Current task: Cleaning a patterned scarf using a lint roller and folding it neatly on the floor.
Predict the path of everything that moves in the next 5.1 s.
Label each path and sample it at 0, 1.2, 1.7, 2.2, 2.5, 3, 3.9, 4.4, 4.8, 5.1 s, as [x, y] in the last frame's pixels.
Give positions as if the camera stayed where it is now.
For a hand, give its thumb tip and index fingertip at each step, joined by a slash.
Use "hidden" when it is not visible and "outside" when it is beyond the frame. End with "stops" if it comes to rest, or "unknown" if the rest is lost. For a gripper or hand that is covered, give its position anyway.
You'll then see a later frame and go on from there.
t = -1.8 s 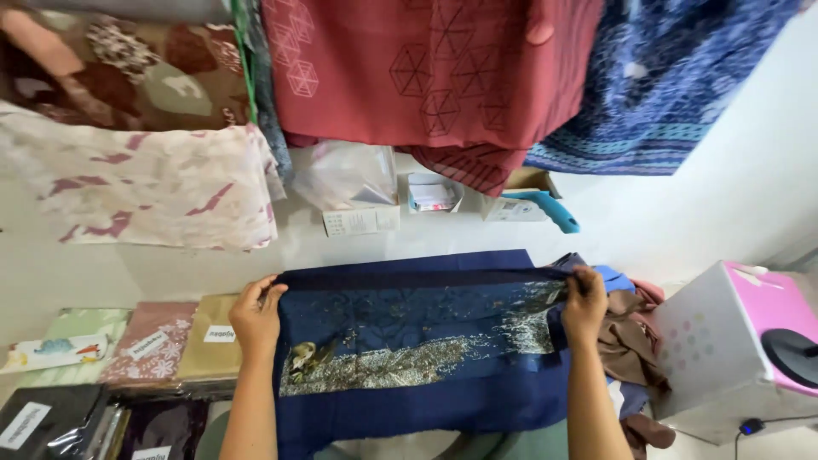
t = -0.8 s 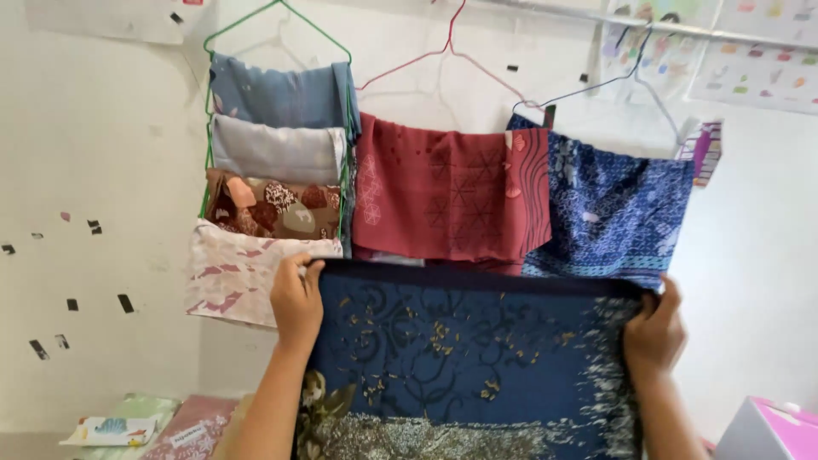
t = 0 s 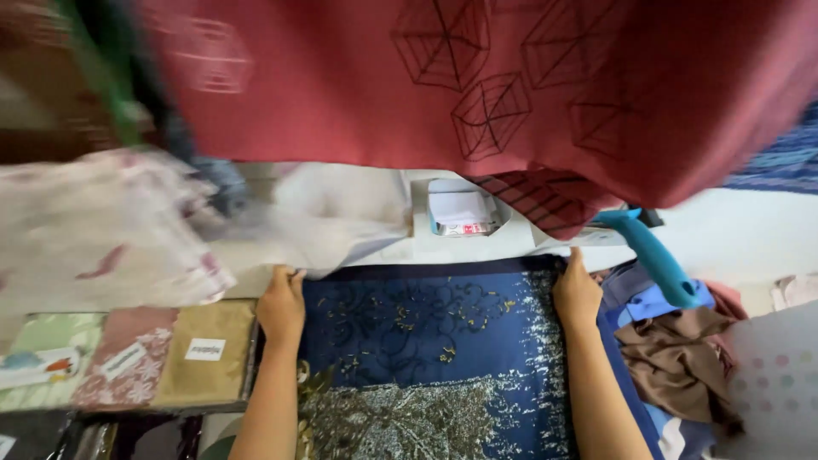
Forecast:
navy floral patterned scarf: [432, 371] [442, 419] [450, 421] [439, 425] [433, 426] [441, 420] stops
teal lint roller: [639, 240] [639, 240] [639, 240] [639, 240] [639, 240] [639, 240] [648, 258] [388, 445] [310, 347] [422, 454]
left hand: [304, 271]/[291, 275] [331, 340]/[315, 316] [361, 371]/[343, 341] [360, 387]/[340, 354] [351, 388]/[333, 356] [334, 333]/[309, 309] [304, 351]/[291, 330] [308, 401]/[299, 373] [307, 398]/[296, 373] [312, 394]/[297, 369]
right hand: [563, 268]/[576, 244] [484, 331]/[492, 301] [569, 385]/[577, 353] [506, 352]/[513, 319] [537, 331]/[549, 304] [524, 295]/[542, 272] [668, 252]/[674, 224] outside/[411, 428] [335, 357]/[327, 334] outside/[441, 456]

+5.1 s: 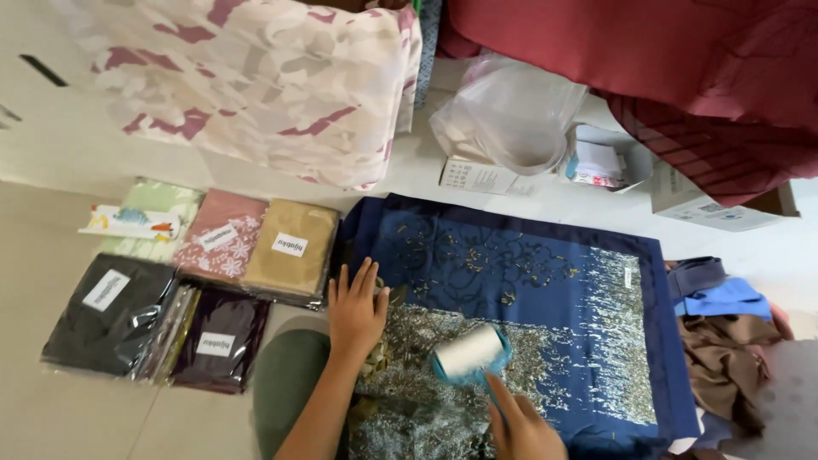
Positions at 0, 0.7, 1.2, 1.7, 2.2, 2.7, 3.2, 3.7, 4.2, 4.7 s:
teal lint roller: [478, 365] [476, 279] [522, 302] [546, 339] [570, 276] [605, 388] [639, 277] [659, 394] outside [791, 245]
left hand: [387, 288]/[377, 263] [388, 289]/[380, 265] [389, 290]/[377, 265] [387, 289]/[376, 264] [387, 288]/[378, 264] [387, 294]/[377, 268] [381, 297]/[370, 272] [377, 296]/[367, 269] [361, 301]/[352, 273] [365, 294]/[356, 268]
right hand: [489, 413]/[484, 378] [478, 311]/[479, 280] [521, 331]/[528, 307] [547, 386]/[553, 349] [566, 302]/[570, 281] [602, 442]/[611, 404] [626, 303]/[637, 282] [650, 447]/[665, 415] [790, 373]/outside [810, 254]/[787, 219]

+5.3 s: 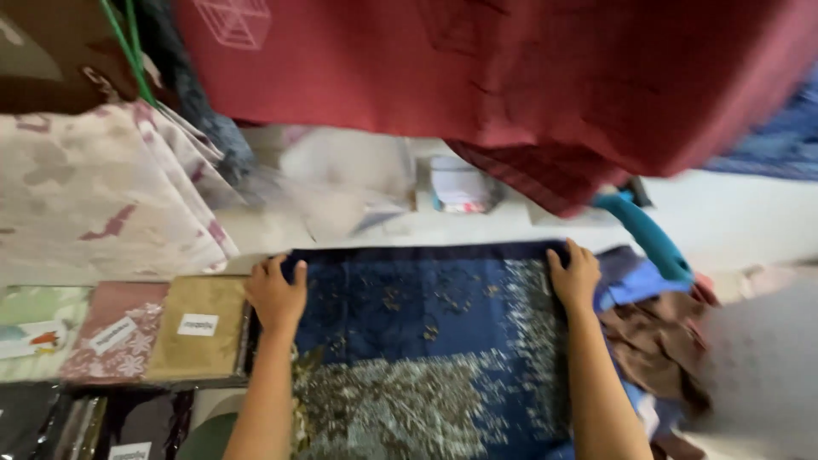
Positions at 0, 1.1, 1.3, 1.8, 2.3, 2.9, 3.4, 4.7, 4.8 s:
navy floral patterned scarf: [432, 358] [441, 411] [443, 439] [446, 435] [444, 428] [435, 414] [424, 349] [426, 339] [426, 339]
left hand: [302, 265]/[282, 259] [266, 320]/[269, 310] [264, 404]/[272, 396] outside [291, 351]/[281, 352] [269, 323]/[258, 325] [299, 250]/[283, 253] [333, 292]/[331, 263] [334, 291]/[330, 261]
right hand: [549, 253]/[567, 241] [624, 298]/[624, 285] [637, 371]/[638, 362] [620, 424]/[609, 412] [573, 321]/[573, 305] [598, 297]/[600, 299] [551, 233]/[559, 238] [692, 194]/[658, 194] [655, 190]/[644, 174]

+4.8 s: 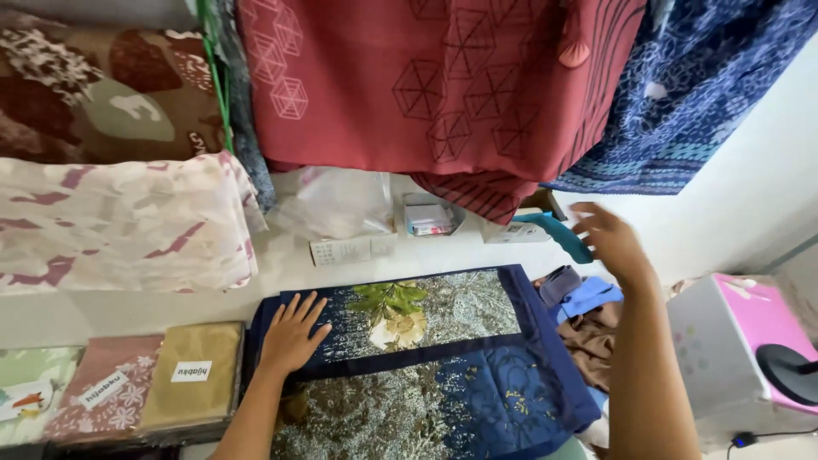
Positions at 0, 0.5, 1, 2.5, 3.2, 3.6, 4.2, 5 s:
teal lint roller: [556, 230] [482, 303] [345, 314] [445, 309] [487, 291] [514, 304] [540, 338] [558, 234]
left hand: [329, 328]/[325, 302] [322, 323]/[311, 301] [317, 324]/[317, 303] [327, 322]/[320, 299] [329, 322]/[320, 297] [326, 329]/[317, 301] [323, 329]/[313, 302] [308, 316]/[308, 304]
right hand: [580, 218]/[571, 208] [507, 353]/[513, 338] [361, 336]/[356, 313] [461, 338]/[456, 316] [496, 320]/[497, 298] [523, 336]/[527, 314] [550, 380]/[552, 351] [582, 276]/[574, 218]

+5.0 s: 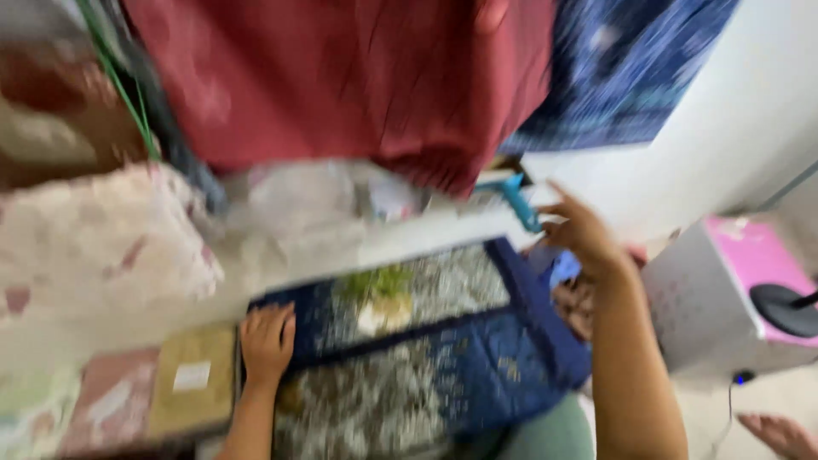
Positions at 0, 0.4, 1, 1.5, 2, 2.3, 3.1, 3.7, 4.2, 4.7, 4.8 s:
navy floral patterned scarf: [415, 348] [419, 348] [417, 347] [422, 338] [416, 343] [412, 325] [398, 327] [398, 327] [401, 314] [404, 334] [405, 338]
left hand: [291, 318]/[289, 306] [292, 443]/[266, 426] outside [280, 459]/[267, 446] outside [270, 406]/[262, 403] [268, 319]/[256, 315] [272, 308]/[261, 306] [253, 312]/[246, 308] [261, 405]/[261, 403] [263, 416]/[261, 416]
right hand: [561, 243]/[549, 184] [570, 372]/[583, 359] [579, 373]/[577, 364] [586, 364]/[580, 355] [588, 400]/[580, 374] [589, 328]/[588, 318] [506, 256]/[512, 263] [501, 261]/[505, 256] [534, 247]/[527, 234] [556, 334]/[545, 335] [555, 339]/[544, 340]

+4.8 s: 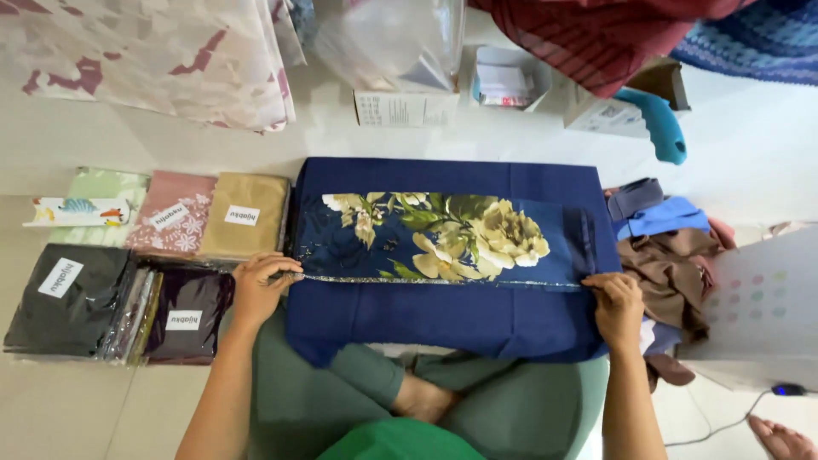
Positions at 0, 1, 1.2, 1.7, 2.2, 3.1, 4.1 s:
navy floral patterned scarf: [445, 240] [444, 257] stops
teal lint roller: [656, 115] [656, 115] [656, 115] [656, 115] [653, 98] [389, 262] [483, 305]
left hand: [298, 267]/[297, 267] [404, 279]/[397, 242] [404, 282]/[398, 245] [364, 263]/[341, 230] [363, 250]/[346, 218] [340, 245]/[334, 223] [346, 246]/[339, 226]
right hand: [595, 287]/[584, 284] [433, 272]/[432, 243] [491, 247]/[493, 224] [632, 211]/[618, 200] [674, 144]/[686, 97] [419, 296]/[411, 271] [500, 356]/[502, 321]

